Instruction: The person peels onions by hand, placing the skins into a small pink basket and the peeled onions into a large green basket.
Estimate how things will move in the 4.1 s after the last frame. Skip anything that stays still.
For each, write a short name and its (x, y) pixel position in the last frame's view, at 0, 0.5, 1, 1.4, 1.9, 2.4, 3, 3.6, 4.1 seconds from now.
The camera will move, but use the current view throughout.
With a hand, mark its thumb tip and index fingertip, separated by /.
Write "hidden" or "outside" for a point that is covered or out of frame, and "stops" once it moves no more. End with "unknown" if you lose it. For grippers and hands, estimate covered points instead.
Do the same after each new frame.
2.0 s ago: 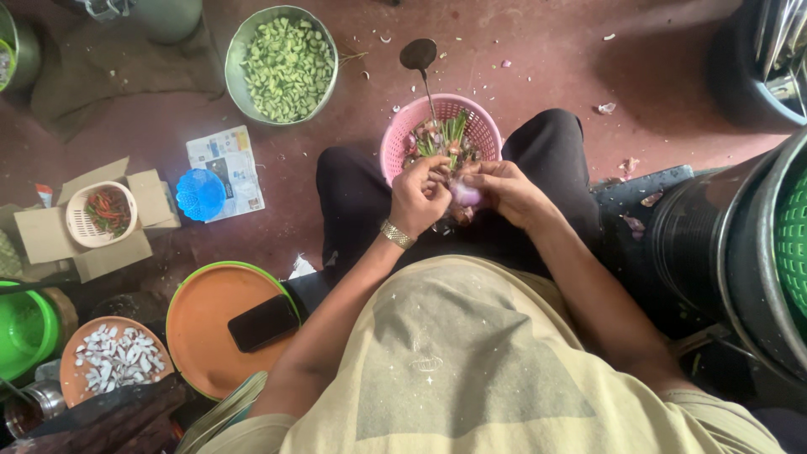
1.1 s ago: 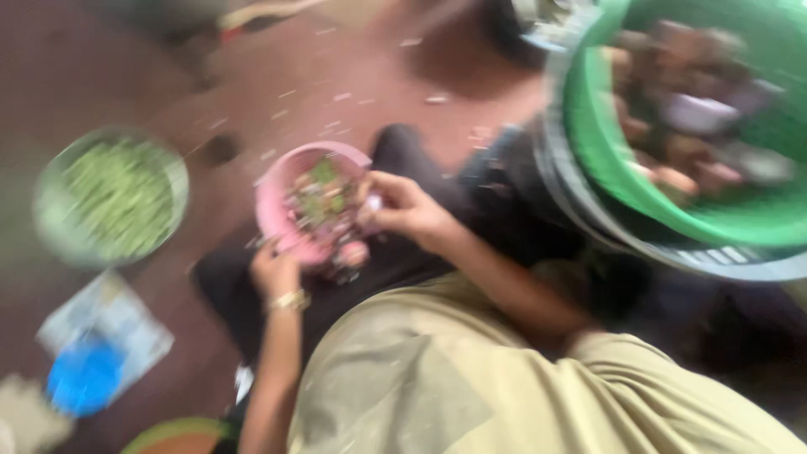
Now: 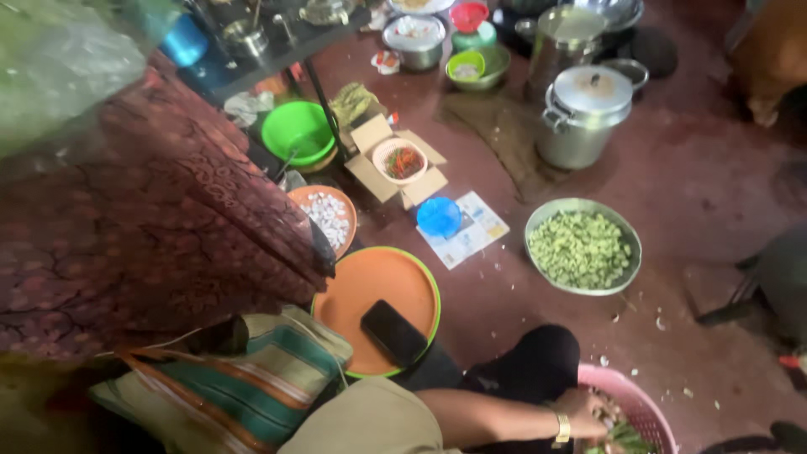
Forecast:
red onion: hidden hidden hidden outside (651, 433) (709, 448) (691, 452) outside (691, 429)
left hand: (609, 432)/(616, 420) (625, 431)/(626, 421) (663, 433)/(668, 422) (611, 442)/(616, 437) (622, 411)/(626, 409) outside/(638, 447) (620, 418)/(619, 409) (633, 437)/(639, 432) (663, 416)/(659, 410)

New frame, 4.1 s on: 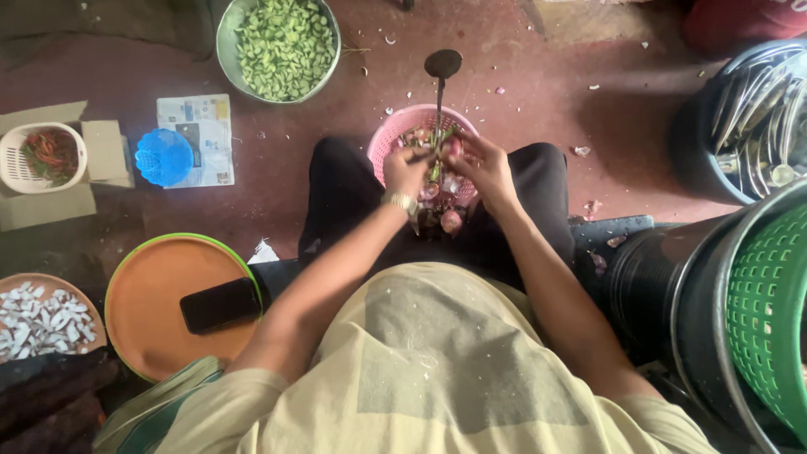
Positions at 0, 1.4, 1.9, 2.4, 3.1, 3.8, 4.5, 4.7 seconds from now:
red onion: (451, 151) (453, 192) (462, 182) (462, 173) (457, 173) (458, 188) (458, 178) (460, 169)
left hand: (436, 159)/(432, 158) (459, 210)/(437, 186) (443, 198)/(439, 193) (424, 194)/(425, 171) (453, 189)/(440, 171) (461, 205)/(440, 184) (438, 185)/(439, 180) (439, 184)/(438, 177)
right hand: (450, 160)/(453, 133) (461, 188)/(453, 175) (471, 186)/(463, 170) (466, 183)/(468, 157) (468, 170)/(457, 157) (466, 189)/(454, 175) (459, 181)/(457, 158) (457, 173)/(460, 155)

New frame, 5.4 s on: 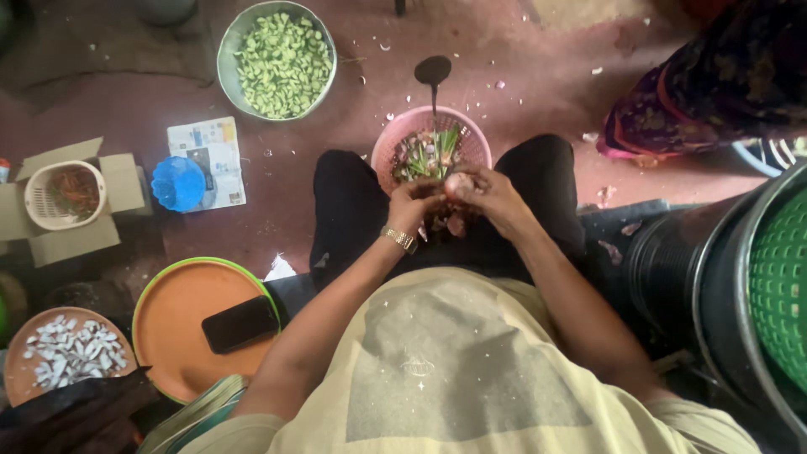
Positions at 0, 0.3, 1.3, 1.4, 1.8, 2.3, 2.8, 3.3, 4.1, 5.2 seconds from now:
red onion: (459, 185) (452, 180) (450, 183) (453, 186) (454, 175) (461, 168) (452, 182) (451, 187) (445, 189) (452, 183)
left hand: (441, 200)/(439, 183) (438, 193)/(435, 180) (433, 192)/(434, 180) (433, 196)/(434, 185) (440, 189)/(437, 176) (440, 196)/(436, 192) (446, 188)/(440, 167) (438, 188)/(435, 176) (432, 195)/(432, 179) (433, 190)/(430, 186)
right hand: (458, 190)/(454, 172) (451, 185)/(450, 165) (453, 191)/(451, 167) (451, 195)/(449, 171) (445, 185)/(454, 159) (457, 173)/(469, 153) (448, 192)/(455, 169) (445, 198)/(453, 175) (442, 202)/(448, 181) (445, 196)/(454, 172)

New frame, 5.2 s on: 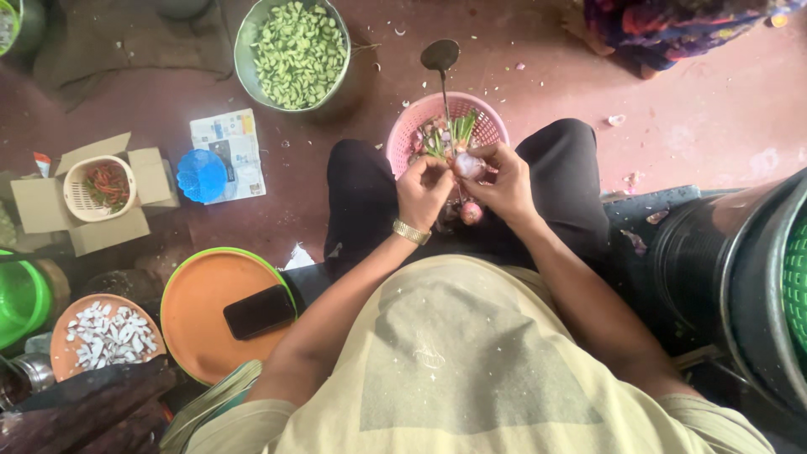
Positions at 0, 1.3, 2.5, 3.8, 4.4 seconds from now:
left hand: (449, 173)/(446, 169) (450, 176)/(440, 167) (451, 172)/(447, 167) (455, 170)/(447, 166) (429, 179)/(420, 182)
right hand: (461, 179)/(470, 153) (467, 173)/(476, 146) (464, 177)/(469, 154) (465, 173)/(472, 156) (478, 170)/(489, 144)

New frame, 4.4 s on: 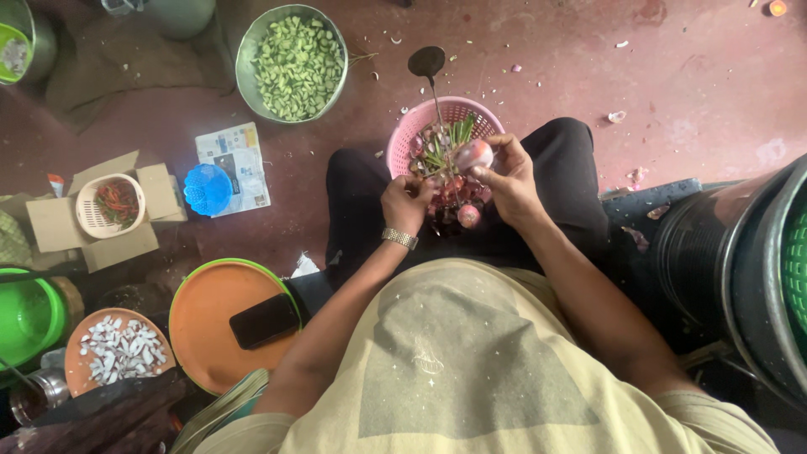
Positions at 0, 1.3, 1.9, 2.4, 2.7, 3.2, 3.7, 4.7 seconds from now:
red onion: (474, 155) (461, 158) (468, 157) (465, 166) (470, 161) (470, 167) (468, 174) (478, 158)
left hand: (427, 181)/(418, 184) (452, 165)/(448, 159) (442, 177)/(440, 164) (447, 175)/(446, 160) (457, 179)/(452, 166) (455, 168)/(455, 155) (448, 174)/(454, 166) (442, 166)/(447, 159)
right hand: (473, 170)/(483, 144) (468, 147)/(458, 141) (463, 156)/(463, 141) (468, 163)/(466, 148) (476, 159)/(469, 144) (470, 179)/(466, 149) (470, 190)/(462, 157) (482, 162)/(481, 147)

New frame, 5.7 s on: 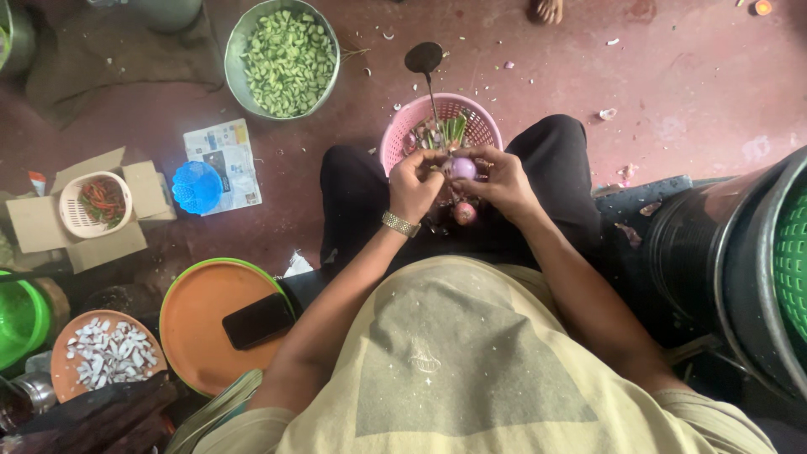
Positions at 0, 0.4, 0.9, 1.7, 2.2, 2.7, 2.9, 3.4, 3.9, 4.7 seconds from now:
red onion: (462, 169) (460, 168) (471, 154) outside hidden hidden hidden hidden hidden hidden
unpeeled red onion: hidden hidden hidden hidden hidden hidden (509, 150) (461, 164) (453, 136) (467, 154)
left hand: (442, 172)/(445, 157) (442, 169)/(436, 169) (426, 169)/(426, 162) (403, 175)/(404, 165) (421, 185)/(419, 179) (426, 171)/(425, 163) (431, 174)/(431, 166) (443, 174)/(441, 162) (434, 143)/(435, 133) (449, 169)/(449, 158)
right hand: (459, 185)/(457, 155) (457, 181)/(463, 156) (490, 149)/(473, 143) outside (797, 130)/outside unknown

